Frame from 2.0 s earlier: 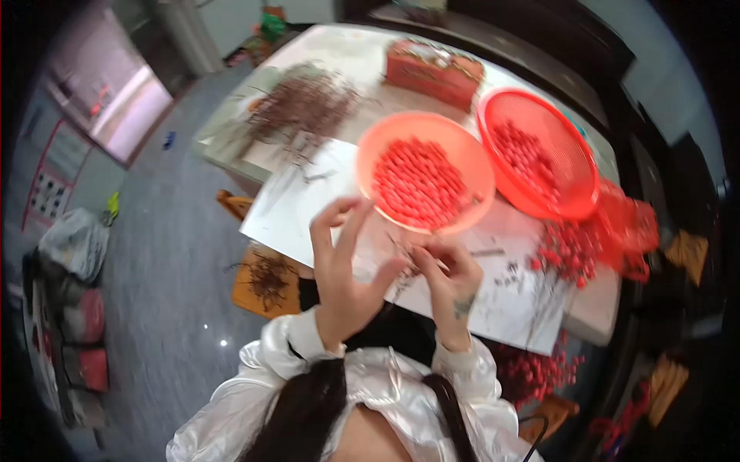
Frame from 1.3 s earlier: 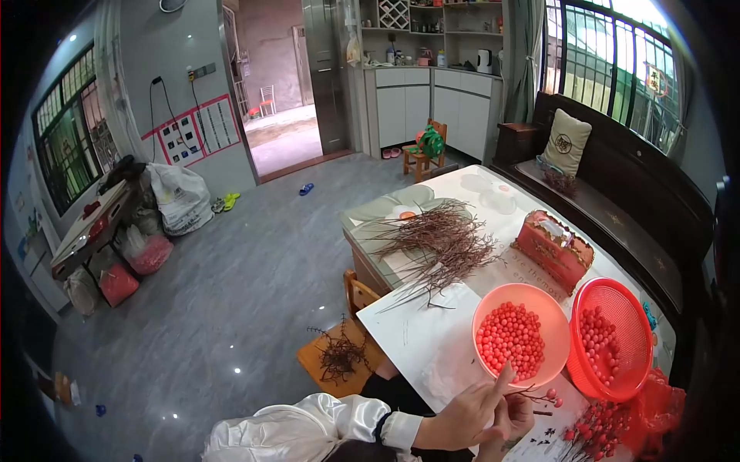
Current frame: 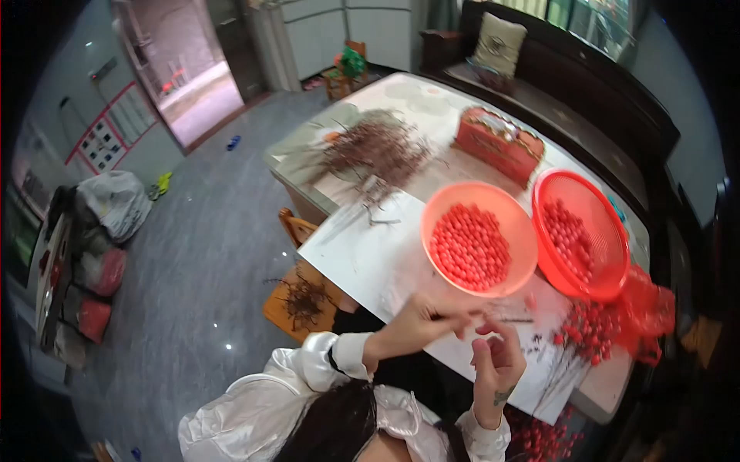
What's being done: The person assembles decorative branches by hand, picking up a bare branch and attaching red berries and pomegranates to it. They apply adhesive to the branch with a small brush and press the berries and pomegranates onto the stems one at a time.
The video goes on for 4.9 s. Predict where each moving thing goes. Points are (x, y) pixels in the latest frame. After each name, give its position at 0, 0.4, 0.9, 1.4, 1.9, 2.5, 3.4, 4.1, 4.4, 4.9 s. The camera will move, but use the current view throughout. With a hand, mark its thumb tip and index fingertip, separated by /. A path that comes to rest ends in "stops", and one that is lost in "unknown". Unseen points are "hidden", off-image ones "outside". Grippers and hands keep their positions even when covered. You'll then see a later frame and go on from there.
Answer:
brown decorative branch: (468, 316) (454, 301) (459, 305) (463, 306) (474, 311) (479, 318) (474, 308) (452, 295) (444, 289) (463, 310)
small glue brush: (516, 320) (516, 320) (520, 322) (515, 323) (536, 332) (534, 331) (513, 321) stops
left hand: (464, 320)/(476, 310) (468, 300)/(476, 292) (468, 302)/(477, 298) (477, 302)/(483, 297) (490, 311)/(489, 314) (497, 318)/(492, 319) (487, 311)/(483, 317) (461, 291)/(467, 290) (453, 283)/(458, 281) (476, 311)/(476, 307)
right hand: (481, 337)/(490, 320) (536, 343)/(552, 333) (518, 323)/(520, 318) (513, 323)/(514, 319) (562, 348)/(557, 343) (561, 350)/(556, 345) (513, 327)/(526, 317) (509, 256)/(504, 251) (492, 246)/(489, 246) (512, 310)/(505, 303)

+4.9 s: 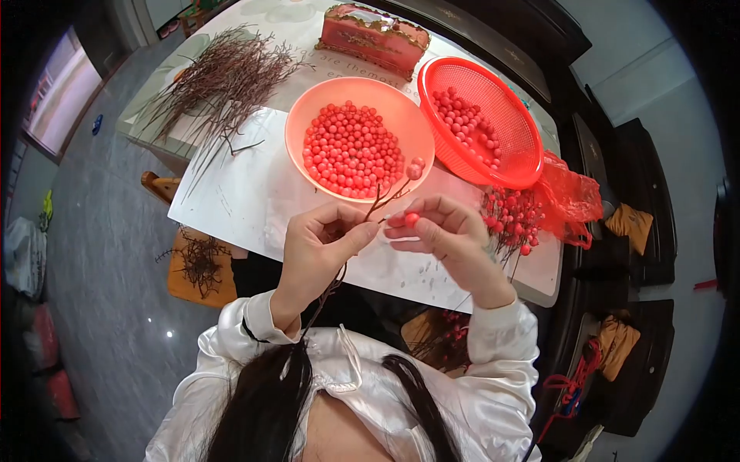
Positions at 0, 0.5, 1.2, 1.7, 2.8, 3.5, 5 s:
brown decorative branch: (356, 231) (361, 246) (364, 249) (356, 245) (336, 227) (361, 256) (355, 257)
small glue brush: (419, 227) (419, 227) (419, 227) (419, 227) (419, 232) (460, 221) (422, 220)
red berry: (412, 219) (405, 230) (404, 238) (393, 223) (369, 203) (397, 255) (389, 256)
left hand: (373, 228)/(371, 224) (379, 244)/(377, 241) (383, 246)/(380, 243) (370, 232)/(376, 217) (354, 193)/(359, 192) (395, 243)/(392, 245) (386, 244)/(384, 246)
right hand: (420, 219)/(408, 211) (417, 225)/(400, 221) (416, 233)/(400, 230) (458, 221)/(446, 203) (415, 230)/(415, 223) (482, 215)/(472, 216) (426, 214)/(430, 208)

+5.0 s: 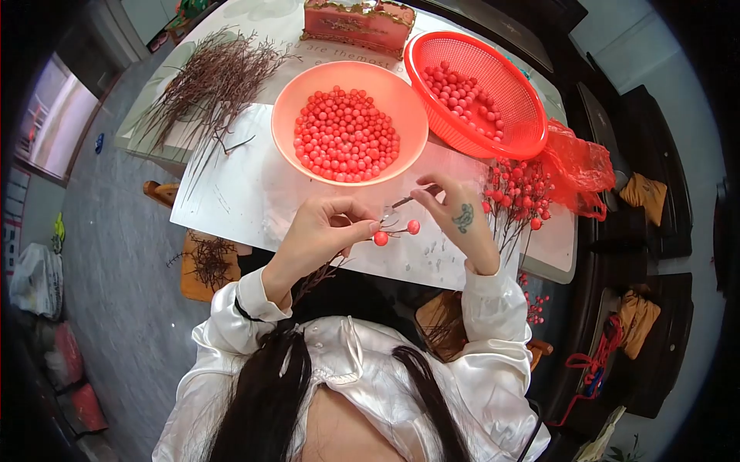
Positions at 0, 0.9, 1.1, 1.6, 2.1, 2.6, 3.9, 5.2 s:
brown decorative branch: (345, 243) (308, 234) (312, 236) (342, 246) (343, 249) (340, 250) (330, 251) (340, 203)
red berry: (380, 239) (341, 225) (346, 227) (378, 242) (379, 246) (376, 245) (367, 242) (359, 125)
red berry: hidden hidden hidden (389, 208) (390, 216) (387, 216) (372, 218) (334, 102)
left hand: (375, 226)/(375, 228) (334, 213)/(338, 214) (338, 212)/(342, 213) (372, 227)/(374, 227) (375, 229)/(378, 227) (373, 231)/(376, 227) (362, 226)/(367, 224) (296, 173)/(266, 128)
right hand: (420, 192)/(426, 186) (385, 116)/(381, 118) (385, 113)/(381, 108) (399, 208)/(390, 204) (397, 220)/(388, 209) (394, 220)/(386, 208) (378, 224)/(372, 210) (344, 212)/(336, 204)

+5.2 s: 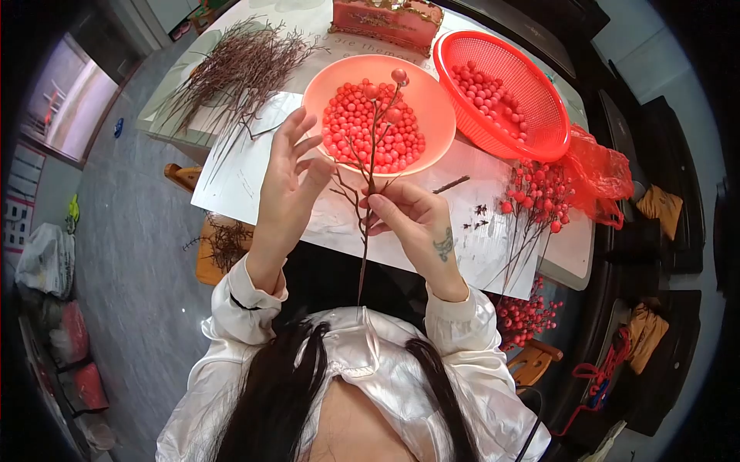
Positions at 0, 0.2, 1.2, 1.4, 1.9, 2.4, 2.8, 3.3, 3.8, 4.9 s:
brown decorative branch: (371, 191) (370, 188) (362, 192) (358, 191) (362, 195) (333, 172) (350, 180) (358, 179) (380, 187) (417, 196)
small glue brush: (449, 186) (449, 186) (449, 186) (449, 186) (449, 186) (449, 186) (459, 187) (464, 196) (468, 192) (498, 201)
red berry: (393, 115) (393, 109) (357, 110) (336, 107) (327, 140) (356, 73) (374, 91) (387, 99) (418, 115) (470, 137)
red berry: (370, 91) (369, 85) (330, 97) (310, 98) (320, 94) (343, 96) (360, 111) (373, 117) hidden (446, 143)
left hand: (333, 156)/(301, 113) (358, 184)/(336, 136) (357, 182)/(358, 175) (350, 178)/(352, 178) (371, 206)/(375, 200) (334, 168)/(342, 177) (353, 178)/(361, 179) (361, 180)/(370, 182) (389, 185)/(391, 189) (436, 192)/(428, 198)
right hand: (375, 200)/(366, 191) (374, 195)/(366, 185) (377, 182)/(380, 168) (382, 184)/(390, 173) (380, 178)/(371, 167) (486, 183)/(501, 175) (450, 187)/(453, 183) (454, 194)/(458, 192) (462, 190)/(464, 188) (530, 212)/(522, 207)

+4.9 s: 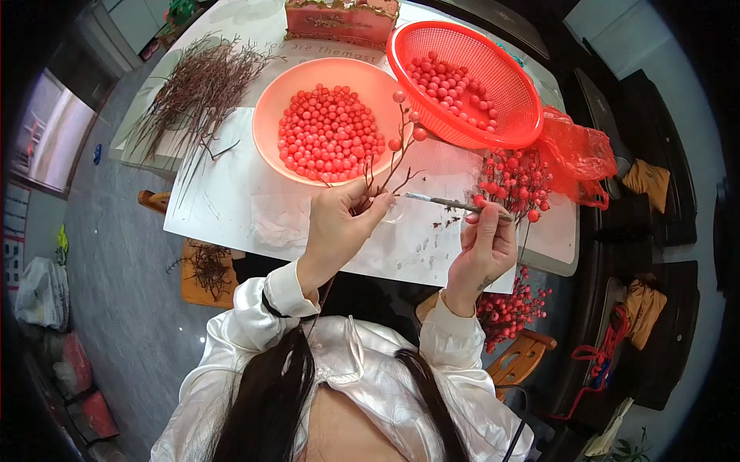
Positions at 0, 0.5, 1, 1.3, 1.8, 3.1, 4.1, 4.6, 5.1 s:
brown decorative branch: (369, 204) (367, 208) (364, 207) (360, 207) (319, 191) (281, 186) (309, 211) (304, 211) (268, 197)
small glue brush: (450, 203) (456, 187) (458, 182) (456, 181) (403, 199) (379, 199) stops
red berry: (420, 134) (421, 142) (416, 138) (413, 138) (357, 103) (300, 98) (359, 110) (352, 110) (285, 104)
red berry: (394, 144) (394, 150) (389, 148) (386, 147) (332, 121) (282, 121) (324, 129) (318, 128) (266, 129)
red berry: hidden hidden hidden hidden hidden hidden (354, 198) (345, 199) (303, 179)
left hand: (388, 198)/(382, 205) (381, 204)/(381, 203) (378, 203)/(376, 205) (376, 202)/(372, 207) (338, 184)/(338, 191) (293, 178)/(297, 178) (327, 205)/(323, 210) (322, 205)/(319, 205) (279, 190)/(286, 173)
right hand: (494, 208)/(485, 203) (505, 193)/(496, 187) (501, 189)/(491, 184) (502, 192)/(493, 187) (410, 193)/(408, 191) (362, 121)/(358, 118) (364, 191)/(344, 188) (355, 190)/(335, 189) (368, 120)/(368, 106)

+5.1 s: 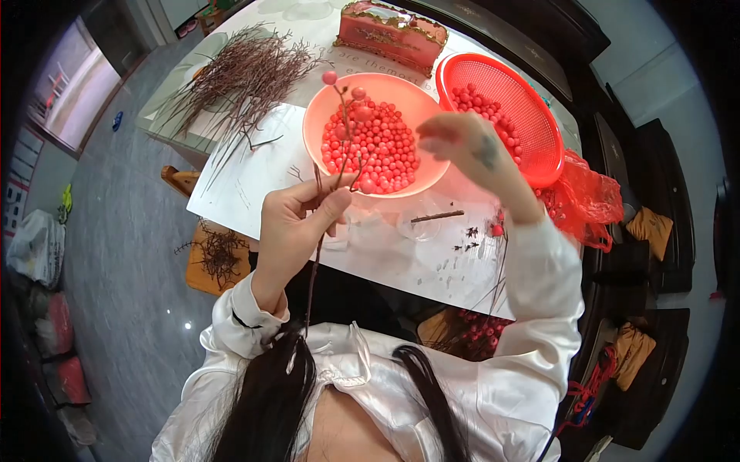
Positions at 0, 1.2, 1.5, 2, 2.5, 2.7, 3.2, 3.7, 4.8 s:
brown decorative branch: (331, 196) (343, 217) (347, 223) (348, 224) (349, 224) (348, 225) (350, 225) (348, 233) (327, 224)
red berry: (363, 113) (365, 138) (370, 142) (375, 145) (376, 145) (375, 145) (380, 146) (380, 167) (345, 139)
red berry: (341, 132) (361, 159) hidden hidden hidden hidden hidden hidden (321, 118)
red berry: (368, 186) (378, 238) (381, 247) (381, 254) (380, 257) (380, 257) (382, 250) (378, 233) (329, 195)
red berry: hidden (398, 195) (403, 205) (406, 217) (408, 222) (407, 224) (406, 219) (375, 200) (332, 155)
left hand: (346, 192)/(350, 177) (376, 216)/(384, 219) (381, 221)/(390, 231) (388, 231)/(393, 242) (391, 234)/(394, 245) (389, 235)/(393, 245) (387, 229)/(394, 231) (364, 244)/(380, 211) (345, 219)/(340, 191)
right hand: (428, 143)/(427, 130) (410, 185)/(389, 190) (413, 197)/(392, 201) (416, 207)/(392, 211) (418, 214)/(397, 217) (418, 216)/(396, 216) (416, 211)/(393, 208) (438, 206)/(422, 196) (341, 237)/(339, 231)

